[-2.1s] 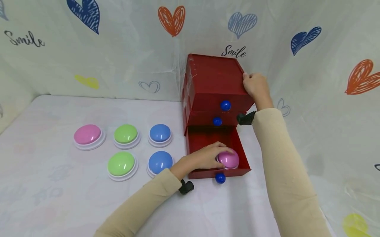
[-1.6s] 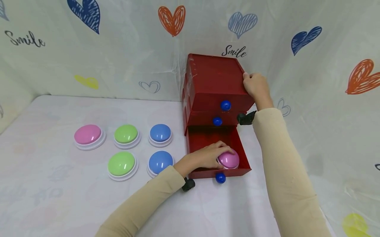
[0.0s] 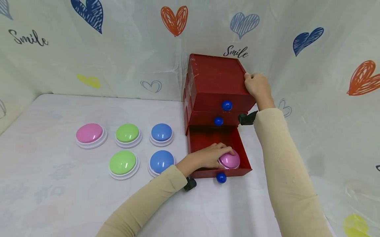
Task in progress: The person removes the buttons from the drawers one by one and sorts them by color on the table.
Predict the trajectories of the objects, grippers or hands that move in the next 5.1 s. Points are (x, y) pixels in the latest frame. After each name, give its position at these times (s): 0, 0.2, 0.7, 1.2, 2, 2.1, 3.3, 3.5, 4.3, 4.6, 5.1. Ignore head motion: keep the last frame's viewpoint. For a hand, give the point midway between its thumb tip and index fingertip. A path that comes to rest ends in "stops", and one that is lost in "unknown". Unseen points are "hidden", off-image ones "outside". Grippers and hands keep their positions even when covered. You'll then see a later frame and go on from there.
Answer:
pink round button with white base: (229, 159) (229, 160) (229, 160) (227, 158) (211, 149) (208, 149) (162, 151) (153, 152) (110, 151) (96, 154) (82, 159)
left hand: (229, 163) (229, 164) (229, 164) (227, 161) (212, 154) (209, 154) (163, 155) (153, 156) (107, 156) (93, 158) (80, 162)

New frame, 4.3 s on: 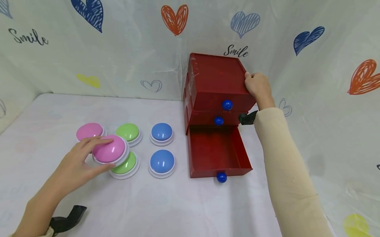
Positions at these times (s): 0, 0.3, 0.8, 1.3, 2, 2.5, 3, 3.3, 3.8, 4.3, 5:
pink round button with white base: (110, 151) (96, 153) (83, 159) (80, 162) stops
left hand: (107, 156) (93, 157) (81, 161) (79, 163) (79, 166) (77, 166) (77, 164) (84, 161) (117, 164) (154, 171) (185, 183)

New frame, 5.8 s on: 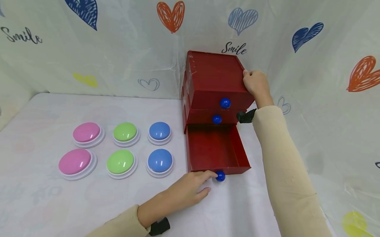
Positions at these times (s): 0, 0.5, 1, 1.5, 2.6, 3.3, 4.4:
red drawer with blue knob: (217, 151) (217, 151) (217, 151) (216, 147) (212, 135) (212, 132) hidden
left hand: (212, 186) (220, 184) (220, 180) (220, 173) (214, 145) (213, 138) unknown

